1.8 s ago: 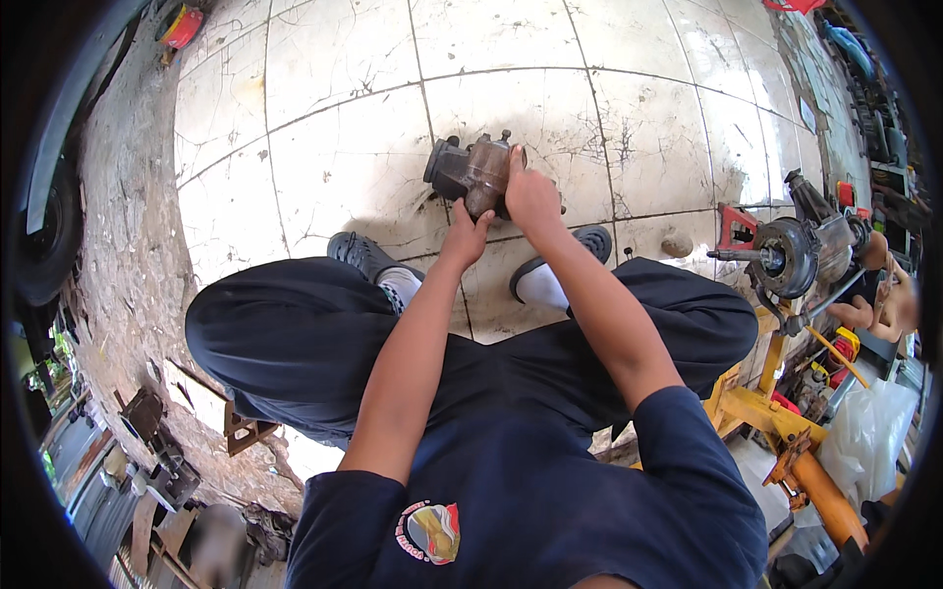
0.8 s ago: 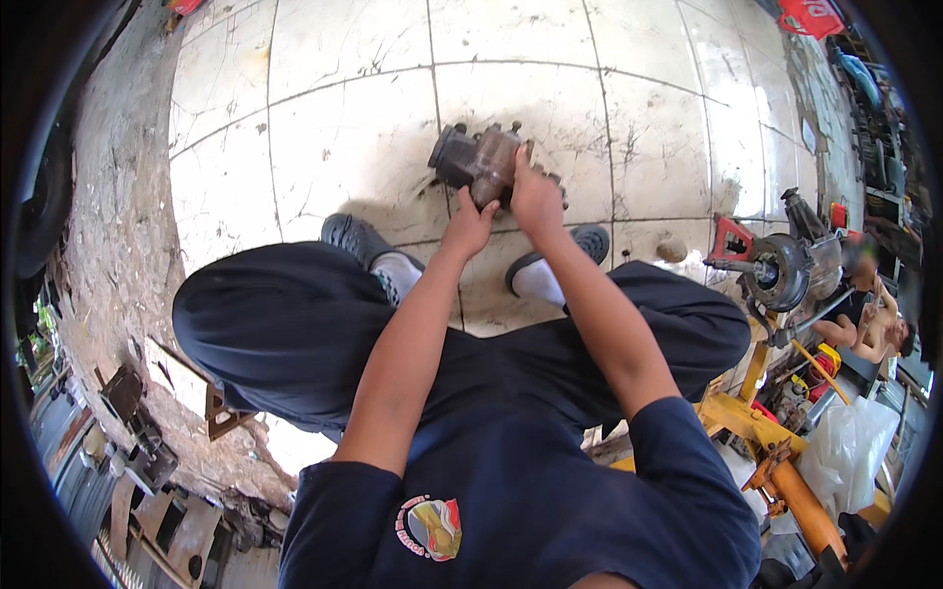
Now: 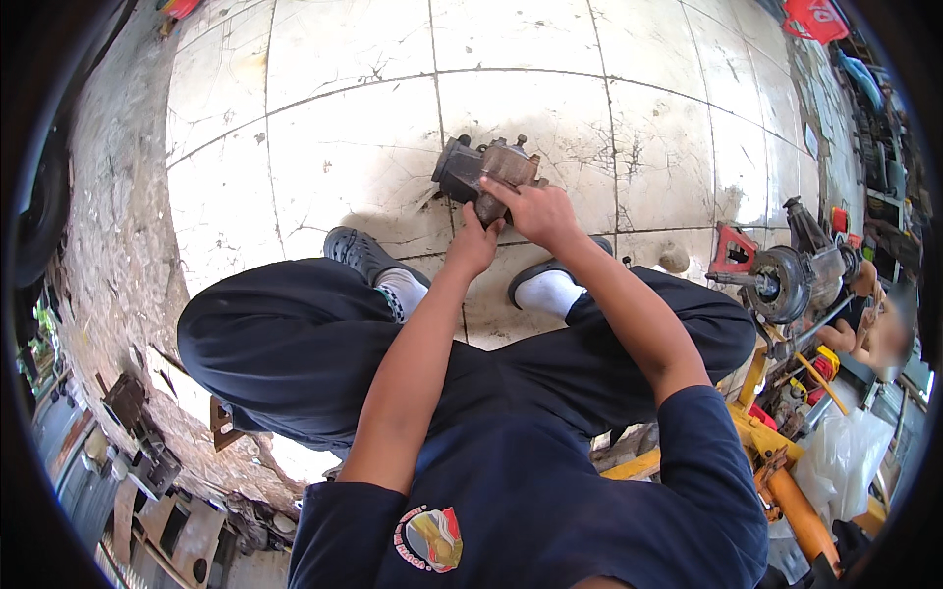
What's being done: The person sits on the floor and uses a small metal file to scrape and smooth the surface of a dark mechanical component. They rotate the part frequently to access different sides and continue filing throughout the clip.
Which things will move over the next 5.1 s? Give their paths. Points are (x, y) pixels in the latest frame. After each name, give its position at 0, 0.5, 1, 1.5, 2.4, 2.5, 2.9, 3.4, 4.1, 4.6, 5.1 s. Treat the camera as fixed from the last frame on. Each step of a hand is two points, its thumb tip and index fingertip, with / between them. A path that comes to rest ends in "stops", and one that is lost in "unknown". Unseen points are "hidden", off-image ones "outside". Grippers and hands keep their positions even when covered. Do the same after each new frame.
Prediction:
dark rusty steering gearbox: (498, 174) (494, 172) (494, 171) (494, 172) (496, 175) (501, 170) (498, 175) (507, 176) (504, 185) (503, 217) (519, 215)
small brown file: hidden hidden hidden hidden hidden hidden hidden (556, 221) (516, 213) (557, 213) (554, 245)
left hand: (499, 216)/(465, 199) (501, 217)/(467, 200) (503, 217)/(470, 200) (506, 218)/(471, 202) (503, 215)/(470, 199) (503, 216)/(471, 200) (487, 221)/(484, 206) (461, 163)/(448, 149) (499, 188)/(442, 160) (481, 220)/(432, 216) (515, 205)/(510, 197)
right hand: (515, 200)/(488, 173) (512, 182)/(492, 151) (506, 172)/(484, 151) (511, 174)/(488, 159) (523, 201)/(502, 171) (518, 203)/(494, 176) (520, 216)/(500, 190) (555, 223)/(545, 219) (514, 220)/(510, 212) (552, 219)/(559, 203) (550, 253)/(554, 236)

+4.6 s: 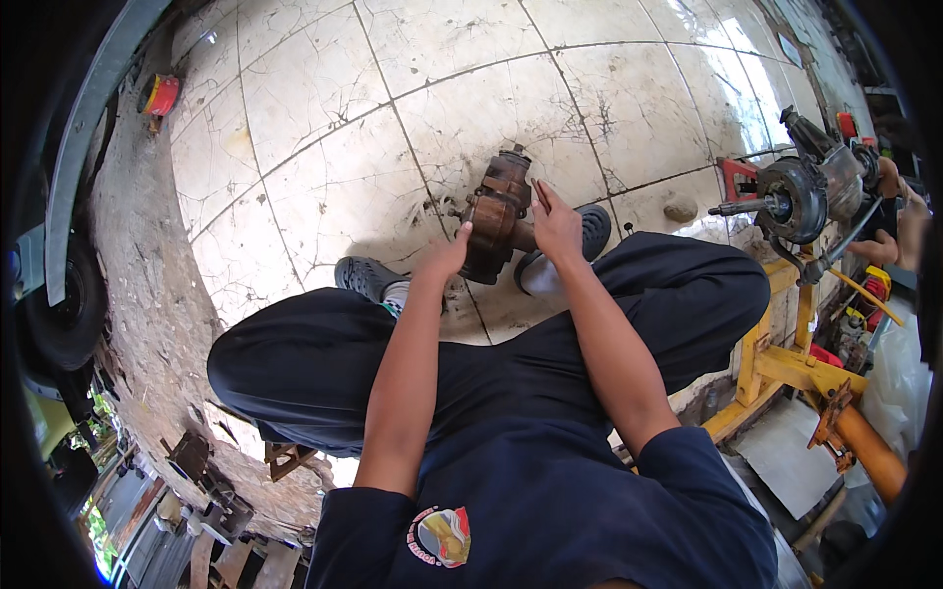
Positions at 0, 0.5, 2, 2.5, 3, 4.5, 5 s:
small brown file: (541, 196) (546, 227) hidden hidden hidden hidden hidden
left hand: (472, 222)/(433, 232) (498, 199)/(493, 194) (491, 201)/(489, 198) stops
right hand: (536, 202)/(542, 187) (542, 236)/(544, 219) (513, 217)/(515, 228) (523, 229)/(519, 220) (534, 232)/(527, 225) (531, 226)/(531, 225) (531, 234)/(528, 232)

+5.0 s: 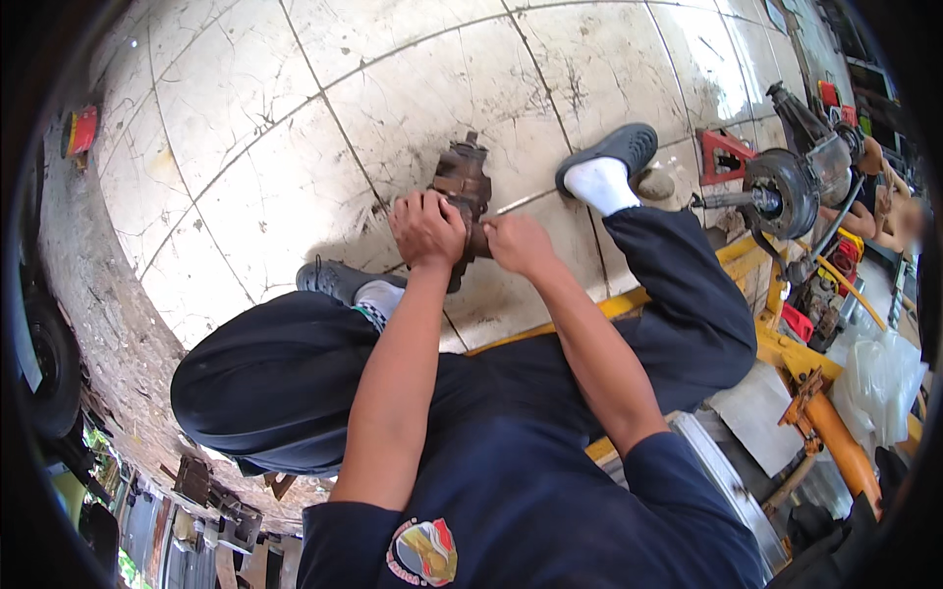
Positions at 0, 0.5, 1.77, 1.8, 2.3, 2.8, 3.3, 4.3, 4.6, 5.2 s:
right hand: (492, 235)/(489, 230) (499, 236)/(492, 229) (482, 233)/(480, 227) (479, 231)/(477, 226) (476, 211)/(473, 222) (468, 213)/(460, 205) (475, 236)/(469, 220) (468, 249)/(461, 222) (471, 247)/(466, 220) (474, 236)/(475, 211)

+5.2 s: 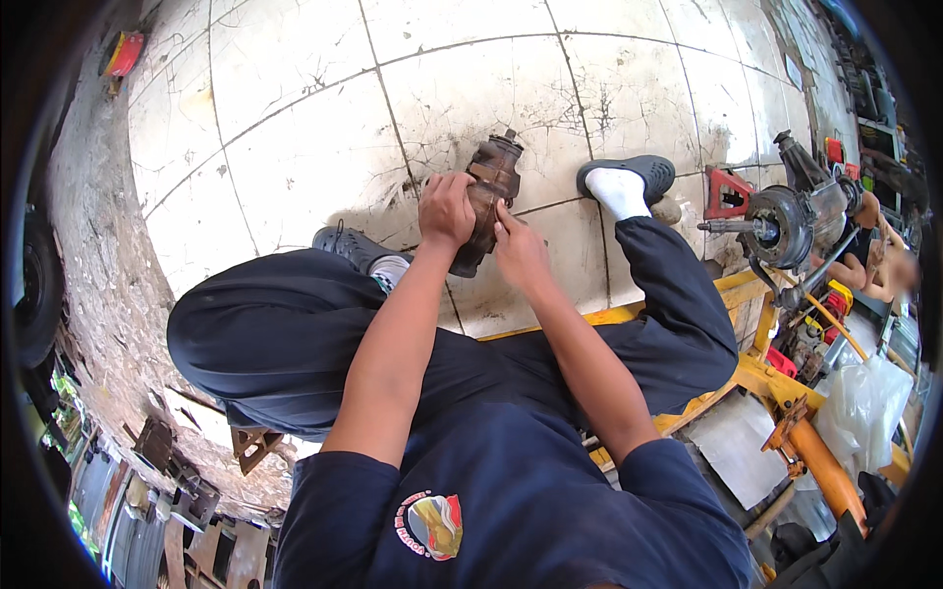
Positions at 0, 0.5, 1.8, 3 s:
left hand: (461, 185)/(469, 180) (462, 183)/(470, 178) (450, 175)/(456, 170) (430, 172)/(434, 166)
right hand: (497, 220)/(499, 199) (501, 218)/(504, 199) (492, 222)/(490, 198) (486, 218)/(479, 197)

